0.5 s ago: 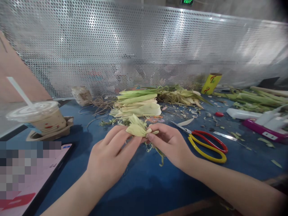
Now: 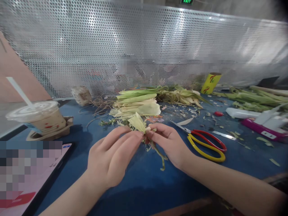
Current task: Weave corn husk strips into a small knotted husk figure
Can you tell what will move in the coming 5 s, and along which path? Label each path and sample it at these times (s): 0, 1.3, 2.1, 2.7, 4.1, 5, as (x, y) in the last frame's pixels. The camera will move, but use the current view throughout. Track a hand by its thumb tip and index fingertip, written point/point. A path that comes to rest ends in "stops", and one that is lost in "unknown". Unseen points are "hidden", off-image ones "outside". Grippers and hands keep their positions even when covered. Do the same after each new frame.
knotted corn husk figure: (145, 131) (144, 131) (145, 131) (144, 136) stops
left hand: (136, 142)/(140, 139) (142, 139)/(143, 128) (143, 137)/(122, 107) (143, 138)/(146, 137) (140, 137)/(141, 134) (134, 136)/(140, 138)
right hand: (146, 132)/(144, 137) (145, 133)/(145, 136) (147, 132)/(146, 136) (145, 137)/(145, 143) (143, 141)/(143, 142) (143, 138)/(141, 140)

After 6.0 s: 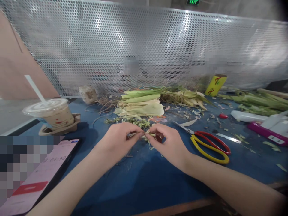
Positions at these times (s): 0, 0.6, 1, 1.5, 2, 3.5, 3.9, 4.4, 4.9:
knotted corn husk figure: (145, 134) (138, 127) (110, 111) (110, 115) (111, 116) (129, 116) stops
short piece of brown twine: hidden (111, 160) (111, 160) (111, 160) (112, 145) hidden hidden hidden hidden
left hand: (142, 134)/(145, 138) (131, 126)/(134, 129) (105, 110)/(109, 108) (105, 112)/(111, 111) (106, 113)/(110, 113) (123, 118)/(126, 121) (123, 118)/(124, 121) (123, 121)/(128, 119) (123, 121)/(128, 122)
right hand: (149, 136)/(149, 138) (146, 130)/(141, 120) (124, 150)/(113, 147) (117, 149)/(112, 149) (111, 145)/(112, 146) (136, 112)/(132, 117) (134, 114)/(134, 121) (133, 118)/(133, 122) (133, 119)/(132, 119)

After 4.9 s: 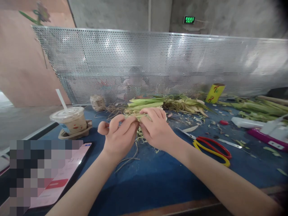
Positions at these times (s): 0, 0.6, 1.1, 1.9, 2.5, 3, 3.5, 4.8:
knotted corn husk figure: (139, 122) (137, 124) (135, 127) (139, 130) (141, 130) (141, 130) (141, 131) (134, 132)
left hand: (133, 125)/(138, 126) (135, 123)/(135, 128) (136, 123)/(138, 128) (139, 126)/(138, 131) (139, 128)/(142, 129) (140, 127)/(141, 134) (140, 128)/(143, 130) (137, 136)/(135, 138)
right hand: (142, 124)/(141, 124) (141, 128)/(139, 120) (140, 132)/(140, 136) (141, 126)/(145, 130) (142, 127)/(143, 131) (143, 127)/(143, 133) (142, 129)/(145, 131) (139, 139)/(140, 143)

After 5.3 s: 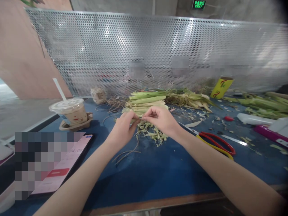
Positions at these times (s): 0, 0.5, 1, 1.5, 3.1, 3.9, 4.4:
knotted corn husk figure: (142, 124) (142, 122) (140, 117) (141, 119) (147, 126) (139, 133) (146, 129)
left hand: (138, 122)/(139, 123) (142, 121)/(140, 123) (138, 115)/(136, 120) (141, 118)/(139, 121) (148, 125)/(146, 127) (145, 125)/(142, 124) (145, 122)/(145, 123)
right hand: (142, 119)/(146, 120) (145, 116)/(143, 117) (146, 117)/(145, 115) (144, 118)/(147, 117) (146, 120)/(146, 122) (142, 127)/(137, 129) (146, 119)/(145, 124)

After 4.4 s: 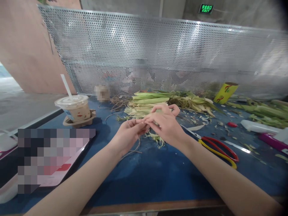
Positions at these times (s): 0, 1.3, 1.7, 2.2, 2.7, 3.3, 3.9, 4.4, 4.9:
knotted corn husk figure: (149, 129) (150, 122) (147, 126) (151, 123) (147, 123) (145, 124) (146, 126) stops
right hand: (150, 119)/(148, 125) (150, 114)/(149, 116) (148, 122)/(141, 121) (158, 119)/(145, 118) (150, 123)/(145, 124) (149, 120)/(144, 119) (150, 120)/(144, 119) (151, 122)/(145, 123) (151, 123)/(149, 127)

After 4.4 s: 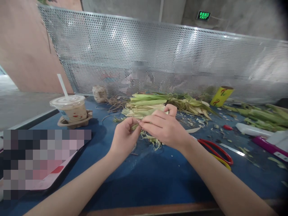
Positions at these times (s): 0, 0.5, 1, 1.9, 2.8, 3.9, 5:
knotted corn husk figure: (142, 128) (141, 129) (139, 129) (141, 128) (155, 141) (157, 147) (157, 145)
left hand: (143, 126)/(143, 128) (145, 128)/(144, 130) (139, 131)/(142, 131) (144, 127)/(143, 130) (155, 139)/(151, 143) (159, 147)/(156, 150) (157, 146)/(155, 149)
right hand: (147, 125)/(141, 125) (147, 125)/(145, 129) (143, 127)/(145, 129) (144, 122)/(140, 122) (159, 137)/(153, 140) (159, 145)/(152, 143) (157, 144)/(158, 147)

